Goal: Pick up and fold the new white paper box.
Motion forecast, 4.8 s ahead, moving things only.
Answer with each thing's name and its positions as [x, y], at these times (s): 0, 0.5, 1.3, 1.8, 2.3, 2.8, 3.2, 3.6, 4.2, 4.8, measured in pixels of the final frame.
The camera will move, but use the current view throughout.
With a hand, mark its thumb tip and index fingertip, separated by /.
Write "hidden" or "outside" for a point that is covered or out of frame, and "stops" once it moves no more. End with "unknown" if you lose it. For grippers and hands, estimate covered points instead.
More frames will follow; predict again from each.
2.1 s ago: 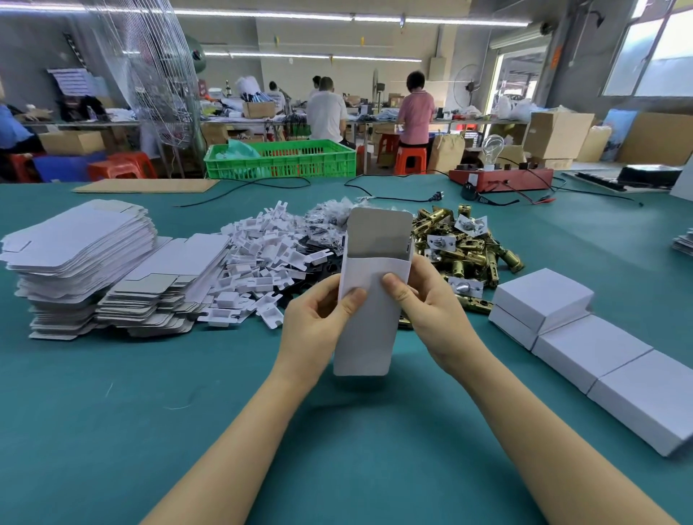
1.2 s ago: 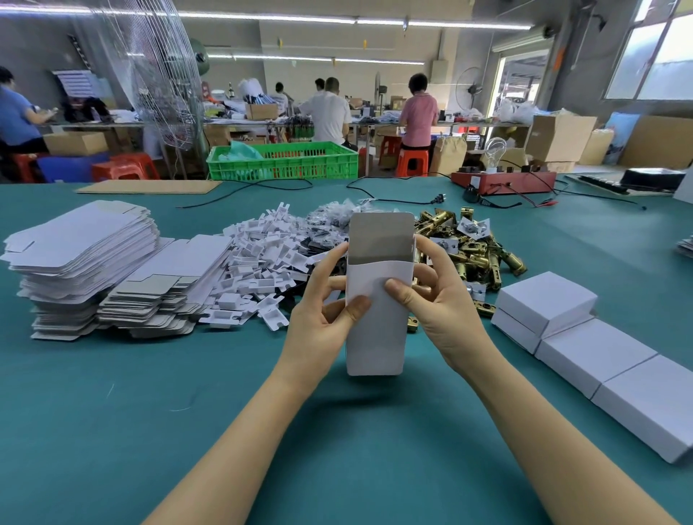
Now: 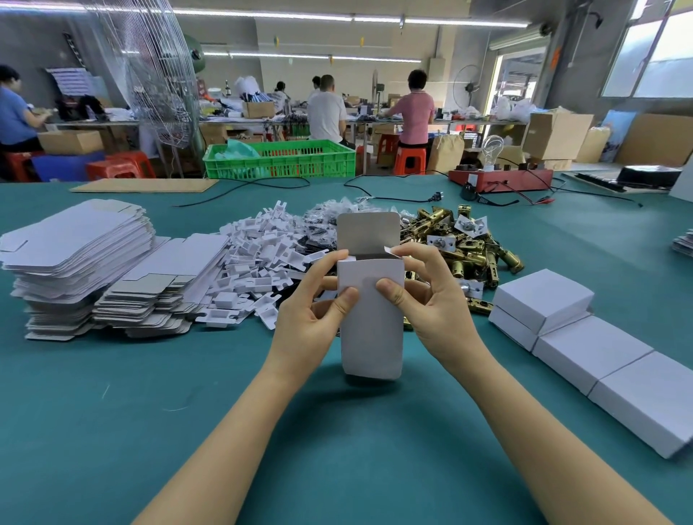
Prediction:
white paper box: [370, 304] [372, 306] [374, 310] [377, 312] [376, 313] [387, 316] [391, 318] [384, 317] [385, 318] [372, 324]
left hand: [355, 290]/[351, 254] [359, 289]/[356, 253] [355, 290]/[353, 254] [364, 291]/[360, 251] [366, 290]/[361, 248] [373, 297]/[379, 251] [378, 299]/[385, 256] [369, 296]/[374, 252] [372, 297]/[376, 257] [355, 269]/[371, 259]
right hand: [381, 281]/[391, 253] [379, 280]/[392, 262] [380, 281]/[410, 216] [396, 251]/[388, 259] [405, 248]/[388, 254] [418, 250]/[407, 236] [432, 253]/[418, 243] [397, 256]/[393, 255] [403, 256]/[398, 250] [384, 271]/[372, 261]

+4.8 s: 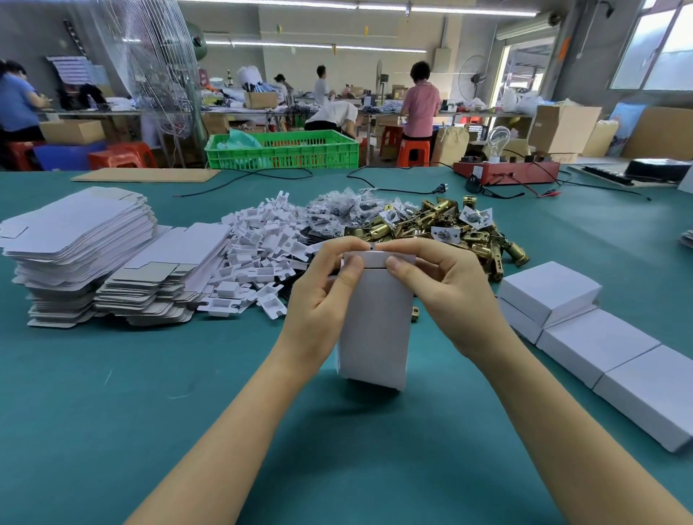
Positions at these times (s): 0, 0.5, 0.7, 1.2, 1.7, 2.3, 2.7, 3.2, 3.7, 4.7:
white paper box: [376, 314] [372, 315] [373, 316] [376, 317] [375, 318] [372, 318] [378, 321] [383, 326] [389, 329] [381, 322]
left hand: [358, 257]/[375, 248] [353, 256]/[361, 252] [354, 252]/[364, 249] [355, 256]/[366, 255] [349, 258]/[361, 256] [347, 252]/[360, 253] [351, 256]/[365, 257] [364, 265]/[377, 261] [375, 262]/[386, 263] [359, 257]/[370, 255]
right hand: [388, 260]/[376, 250] [388, 256]/[382, 252] [396, 254]/[382, 253] [400, 252]/[387, 252] [393, 257]/[382, 250] [390, 255]/[376, 250] [402, 257]/[385, 253] [417, 261]/[407, 256] [414, 247]/[414, 263] [390, 253]/[385, 251]

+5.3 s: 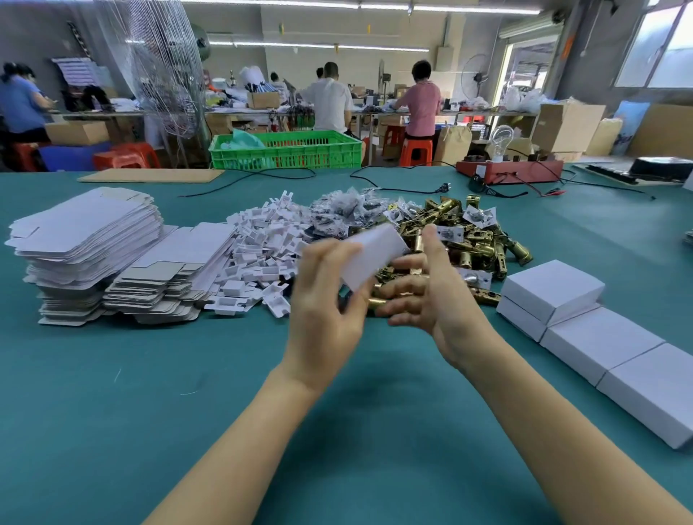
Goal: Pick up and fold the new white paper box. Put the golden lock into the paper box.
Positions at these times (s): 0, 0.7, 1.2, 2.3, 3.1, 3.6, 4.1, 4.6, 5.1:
white paper box: [363, 258] [355, 286] [358, 297] [304, 269] [374, 301] [373, 297] [375, 300] stops
golden lock latch: hidden [419, 281] [419, 281] [404, 286] [431, 239] [396, 258] [384, 258] hidden hidden
left hand: [363, 274]/[356, 249] [365, 297]/[341, 270] [370, 317]/[360, 284] [320, 276]/[307, 268] [384, 318]/[377, 293] [389, 316]/[369, 298] [389, 314]/[367, 301] [387, 314]/[357, 306] [385, 313]/[357, 303]
right hand: [423, 225]/[383, 266] [373, 306]/[367, 290] [372, 320]/[365, 296] [426, 272]/[422, 286] [457, 235]/[445, 241] [420, 227]/[421, 239] [372, 220]/[395, 208] [372, 254]/[383, 243] [386, 261]/[396, 263]

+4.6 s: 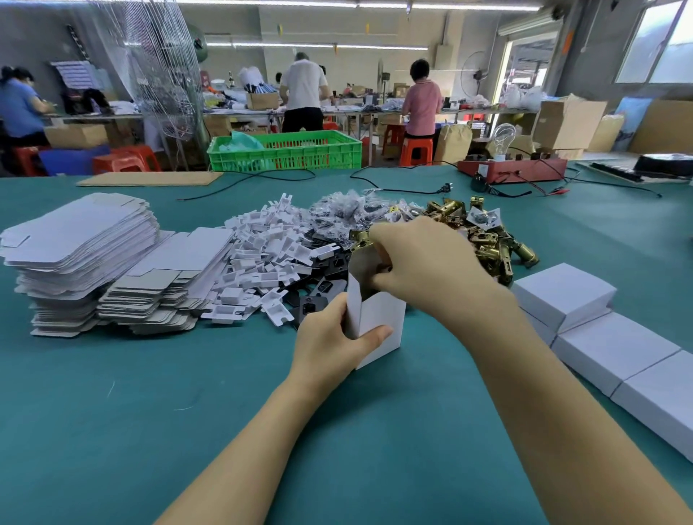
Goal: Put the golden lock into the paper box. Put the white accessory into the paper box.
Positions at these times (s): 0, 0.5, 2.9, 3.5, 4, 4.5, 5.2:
white paper box: [377, 314] [377, 313] [369, 308] [370, 307] [368, 307] [370, 307] [317, 268]
white plastic accessory: hidden hidden [298, 234] [357, 271] hidden hidden hidden
left hand: [390, 324]/[359, 315] [388, 323]/[358, 311] [385, 331]/[372, 311] [385, 329]/[373, 305] [385, 329]/[378, 303] [381, 332]/[374, 304] [333, 293]/[323, 282]
right hand: [374, 261]/[385, 250] [388, 268]/[398, 271] [280, 229]/[300, 219] [339, 247]/[366, 250] [342, 264]/[369, 283] [383, 280]/[355, 296] [399, 236]/[394, 243]

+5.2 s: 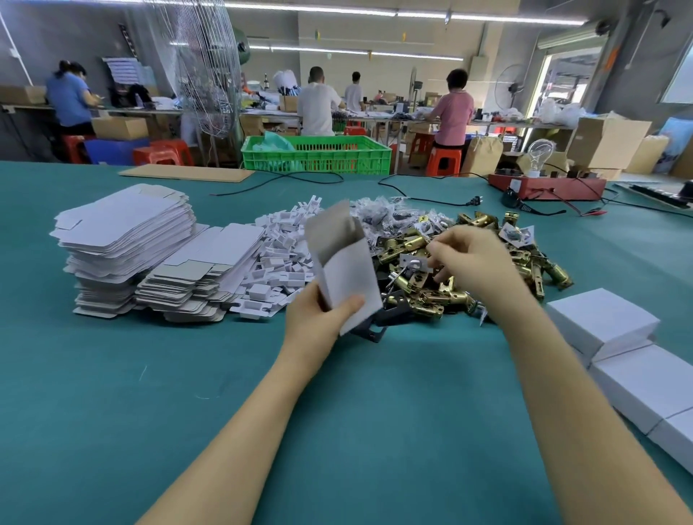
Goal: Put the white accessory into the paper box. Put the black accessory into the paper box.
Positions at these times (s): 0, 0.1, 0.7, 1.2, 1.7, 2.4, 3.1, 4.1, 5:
white paper box: [346, 273] [317, 265] [308, 266] [374, 291] [404, 315] [402, 315] [400, 313] [403, 316] [383, 304]
black strike plate: [370, 331] [370, 331] [409, 283] [443, 242] [466, 215] [433, 254] [417, 238] hidden hidden
left hand: [361, 298]/[352, 287] [334, 284]/[324, 279] [328, 280]/[318, 282] [389, 315]/[379, 299] [411, 345]/[403, 323] [413, 345]/[404, 319] [411, 343]/[403, 318] [409, 348]/[407, 314] [396, 331]/[390, 306]
right hand: [432, 247]/[427, 254] [402, 274]/[399, 276] [345, 315]/[349, 306] [455, 246]/[453, 247] [469, 224]/[474, 204] [445, 244]/[436, 239] [427, 229]/[430, 230] [436, 255]/[424, 259] [469, 251]/[461, 251]

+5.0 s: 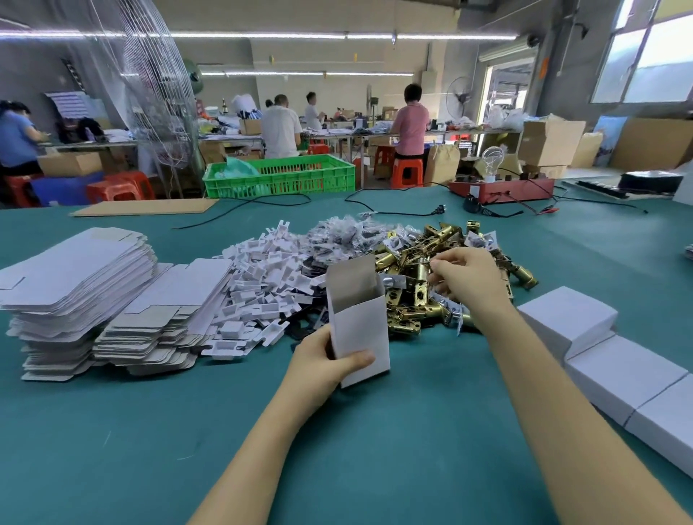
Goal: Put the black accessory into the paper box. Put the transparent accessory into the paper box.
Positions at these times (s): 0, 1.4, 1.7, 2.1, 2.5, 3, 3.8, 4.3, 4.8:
white paper box: [358, 327] [355, 324] [366, 332] [367, 332] [364, 337] [365, 338] [361, 331] [395, 323] [384, 329]
transparent bag of screws: hidden [386, 234] [423, 268] [389, 275] [361, 297] [356, 303] hidden hidden hidden
left hand: [374, 354]/[366, 328] [369, 349]/[361, 322] [374, 367]/[371, 331] [376, 365]/[373, 334] [378, 363]/[371, 335] [376, 363]/[371, 335] [373, 361]/[371, 331] [360, 330]/[347, 283] [367, 332]/[361, 290]
right hand: [437, 264]/[429, 264] [394, 218]/[397, 222] [429, 270]/[425, 263] [390, 272]/[388, 259] [358, 294]/[351, 282] [357, 290]/[356, 289] [377, 304]/[376, 292] [404, 319]/[401, 295] [393, 328]/[400, 293]

